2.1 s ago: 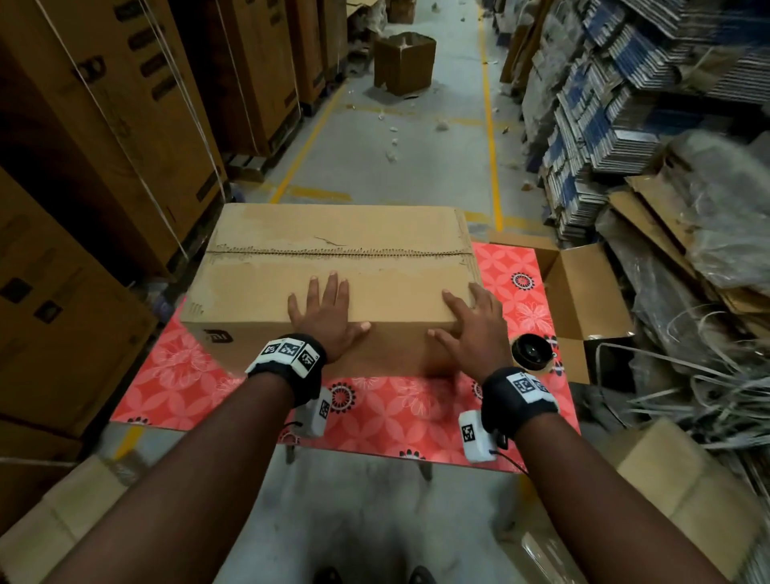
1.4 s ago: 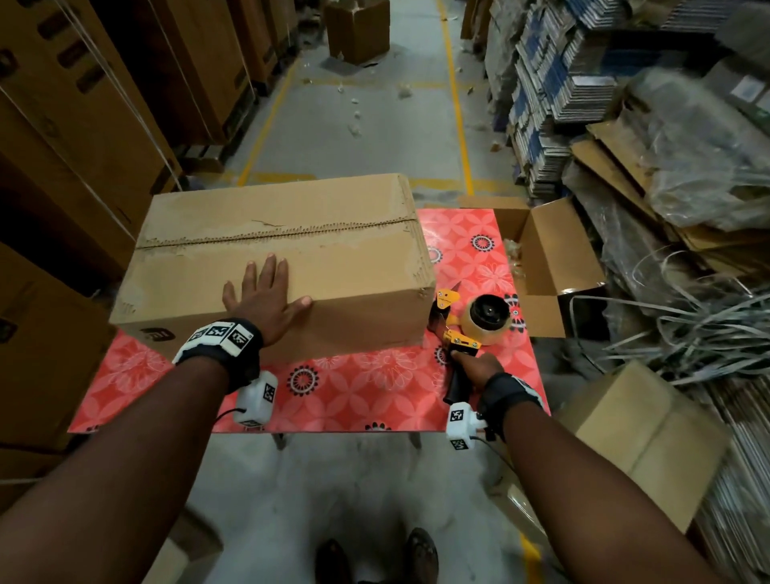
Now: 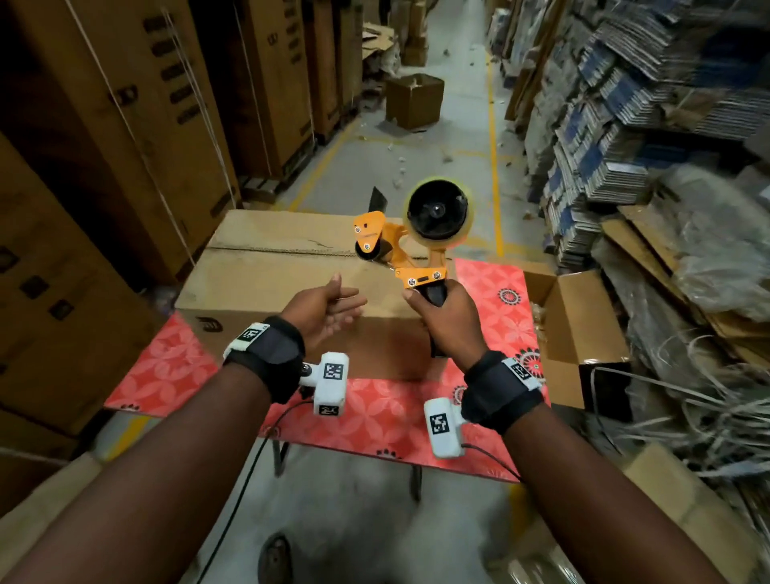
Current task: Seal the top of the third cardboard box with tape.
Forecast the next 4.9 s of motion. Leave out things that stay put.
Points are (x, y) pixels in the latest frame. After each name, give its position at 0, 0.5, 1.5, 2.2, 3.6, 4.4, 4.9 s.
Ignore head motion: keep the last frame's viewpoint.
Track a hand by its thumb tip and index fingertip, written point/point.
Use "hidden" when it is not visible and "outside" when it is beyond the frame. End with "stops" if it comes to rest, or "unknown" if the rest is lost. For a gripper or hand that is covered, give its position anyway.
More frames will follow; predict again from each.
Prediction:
long brown cardboard box: (307, 275) (307, 275) (307, 275) (307, 275) (307, 275) (315, 273) (324, 273)
orange and black tape dispenser: (415, 241) (242, 182) (215, 198) (235, 215) (241, 221) (257, 220) (296, 225)
left hand: (338, 274)/(357, 291) (223, 239)/(237, 230) (176, 240)/(185, 246) (205, 254)/(200, 257) (187, 262)/(205, 254) (215, 274)/(213, 250) (271, 285)/(259, 250)
right hand: (405, 289)/(418, 290) (280, 241)/(291, 231) (270, 229)/(276, 219) (285, 243)/(288, 230) (285, 245)/(287, 233) (307, 243)/(311, 232) (339, 249)/(340, 239)

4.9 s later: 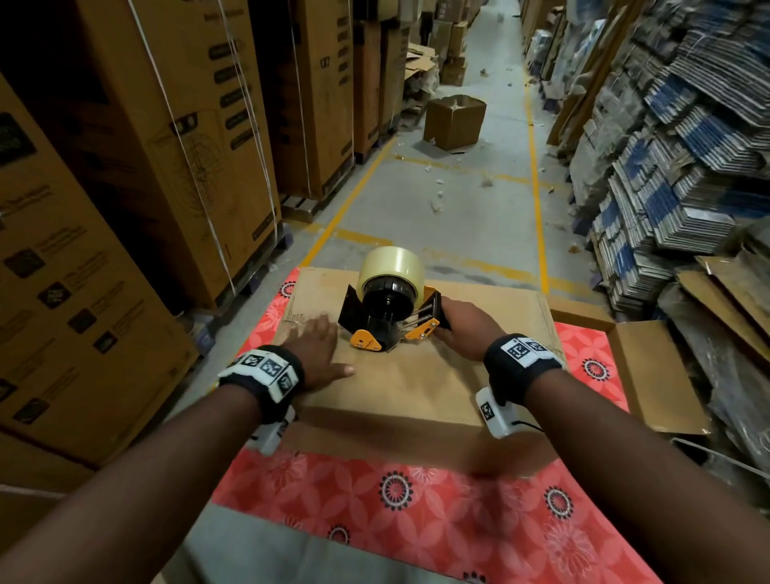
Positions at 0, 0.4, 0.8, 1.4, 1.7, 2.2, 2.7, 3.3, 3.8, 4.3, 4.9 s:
orange and black tape dispenser: (390, 305) (392, 307) (457, 312) (462, 316) (511, 322) (558, 328) (610, 335) (612, 335) (633, 347) (634, 347) (617, 351)
left hand: (353, 368)/(336, 321) (355, 373)/(342, 322) (358, 370)/(339, 320) (424, 374)/(407, 331) (421, 374)/(403, 330) (502, 387)/(479, 340) (505, 389)/(480, 339) (559, 411)/(541, 352) (560, 410)/(538, 347) stops
right hand: (430, 328)/(430, 315) (440, 329)/(439, 314) (491, 337)/(488, 324) (495, 337)/(493, 324) (550, 340)/(546, 330) (580, 351)/(572, 340) (618, 363)/(616, 351) (615, 366)/(613, 355) (633, 376)/(631, 366) (634, 378)/(632, 370) (626, 374)/(624, 366)

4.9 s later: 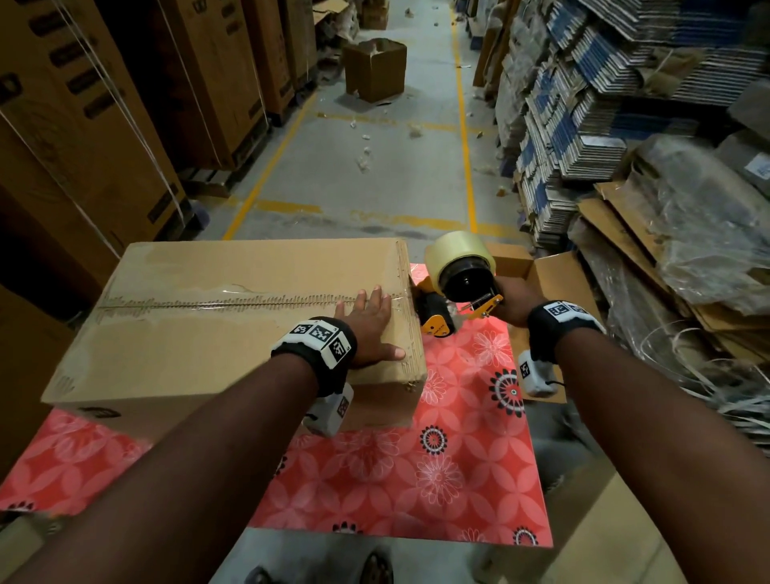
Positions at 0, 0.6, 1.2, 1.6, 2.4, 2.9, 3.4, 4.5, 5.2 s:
long brown cardboard box: (247, 325) (248, 326) (249, 323) (247, 325) (245, 328) (249, 322) (252, 329) (241, 327) (231, 331)
orange and black tape dispenser: (458, 287) (466, 324) (468, 340) stops
left hand: (402, 355)/(387, 296) (403, 354)/(386, 296) (402, 355)/(387, 297) (402, 354)/(387, 295) (403, 353)/(386, 295) (329, 358)/(310, 296) (234, 353)/(228, 294) (118, 354)/(114, 298) (79, 300)/(119, 320)
right hand: (482, 308)/(480, 300) (504, 357)/(499, 352) (468, 381)/(475, 383) (438, 306)/(442, 328) (406, 312)/(410, 319) (397, 321)/(389, 301) (345, 326)/(361, 291) (170, 338)/(197, 304) (122, 334)/(152, 305)

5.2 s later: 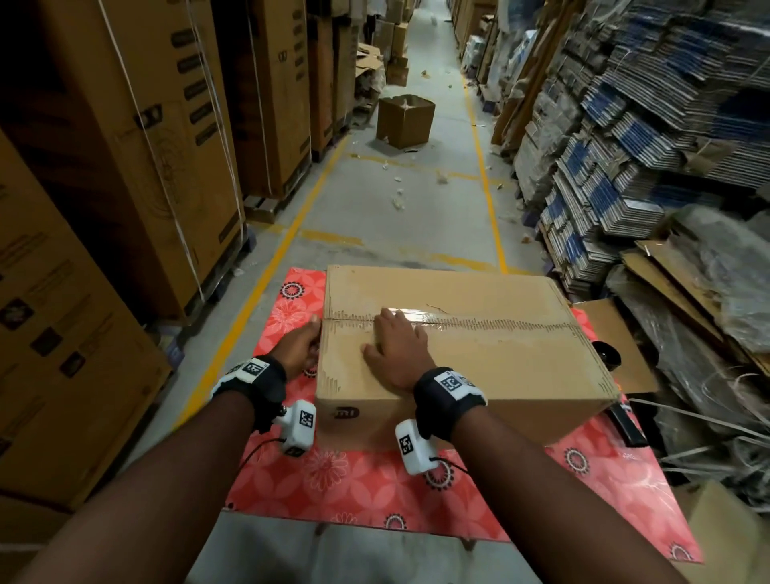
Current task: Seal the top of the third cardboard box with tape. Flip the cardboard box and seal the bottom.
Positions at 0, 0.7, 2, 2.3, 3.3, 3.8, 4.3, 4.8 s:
long brown cardboard box: (457, 347) (454, 338) (672, 409) (682, 416) (589, 389) (582, 388) (637, 396) (677, 392)
orange and black tape dispenser: (609, 361) (609, 361) (609, 361) (609, 361) (609, 361) (609, 361) (609, 361) (608, 377)
left hand: (323, 311)/(340, 331) (315, 316)/(353, 290) (517, 469)/(509, 420) (518, 447)/(503, 395) (478, 463)/(495, 400) (540, 449)/(504, 402) (526, 457)/(499, 402) (522, 454)/(499, 401)
right hand: (364, 344)/(374, 321) (307, 374)/(345, 316) (575, 461)/(545, 400) (554, 448)/(555, 398) (529, 450)/(550, 404) (569, 470)/(556, 404) (618, 441)/(610, 400) (623, 426)/(621, 420)

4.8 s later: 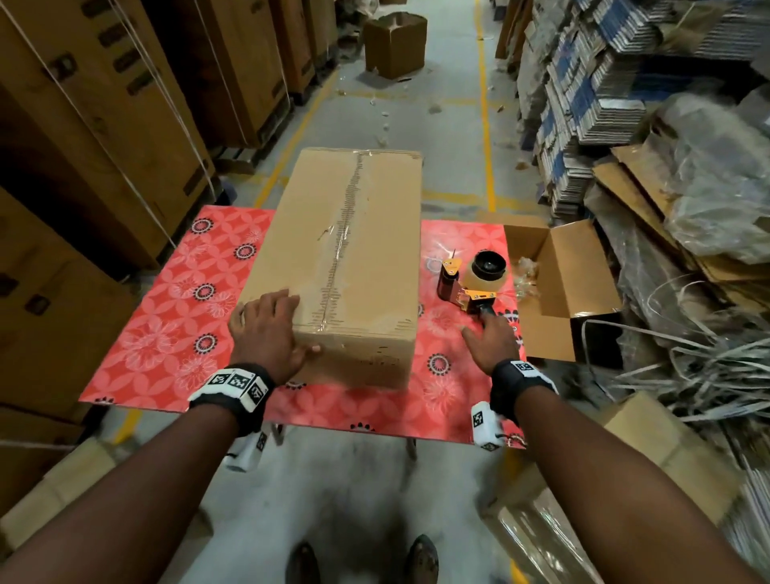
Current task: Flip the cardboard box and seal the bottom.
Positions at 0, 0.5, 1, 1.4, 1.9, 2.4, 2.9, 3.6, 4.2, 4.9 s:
long brown cardboard box: (340, 259) (365, 248) (363, 248) (330, 259) (235, 246) stops
orange and black tape dispenser: (478, 284) (476, 285) (473, 277) (482, 213) (350, 244) (289, 265) (272, 278) (297, 285) stops
left hand: (316, 346)/(295, 300) (317, 346)/(293, 299) (324, 336)/(301, 293) (319, 336)/(303, 293) (251, 275)/(274, 294) (234, 321)/(237, 313) (239, 340)/(246, 335) (220, 313)/(219, 318) (246, 315)/(251, 342) (242, 313)/(241, 312)
right hand: (464, 327)/(478, 324) (475, 326)/(493, 322) (451, 312)/(461, 317) (446, 284)/(462, 271) (352, 305)/(354, 291) (294, 324)/(303, 312) (280, 345)/(298, 329) (306, 331)/(331, 308) (322, 327)/(337, 296) (329, 329)/(350, 308)

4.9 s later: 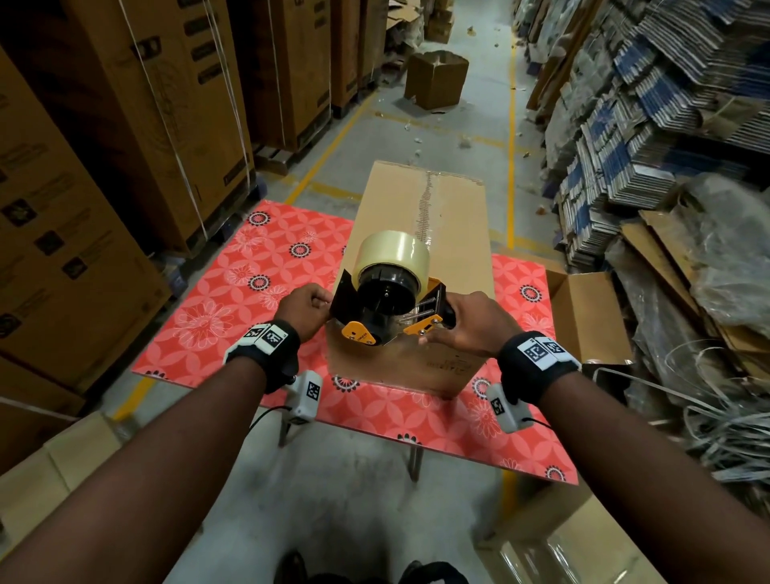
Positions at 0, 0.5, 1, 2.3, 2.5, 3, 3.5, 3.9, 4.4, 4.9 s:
long brown cardboard box: (433, 247) (434, 267) (469, 271) (538, 297) (541, 297) (546, 302) (537, 303) (542, 299) (547, 281) (540, 280)
orange and black tape dispenser: (389, 295) (448, 310) (455, 308) (535, 334) (540, 337) (557, 352) (534, 344) (542, 366) (540, 359) (538, 360)
left hand: (327, 309)/(330, 308) (342, 310)/(346, 310) (378, 322)/(382, 321) (442, 337)/(453, 336) (460, 336)/(472, 342) (470, 342)/(481, 338) (463, 341)/(474, 342) (464, 342)/(478, 340) (460, 339)/(469, 340) (461, 341)/(472, 343)
right hand: (420, 337)/(443, 321) (475, 352)/(485, 329) (486, 353)/(495, 328) (554, 381)/(559, 360) (551, 383)/(565, 372) (572, 400)/(578, 387) (550, 398)/(560, 387) (541, 403)/(561, 425) (519, 369)/(518, 400) (525, 371)/(539, 388)

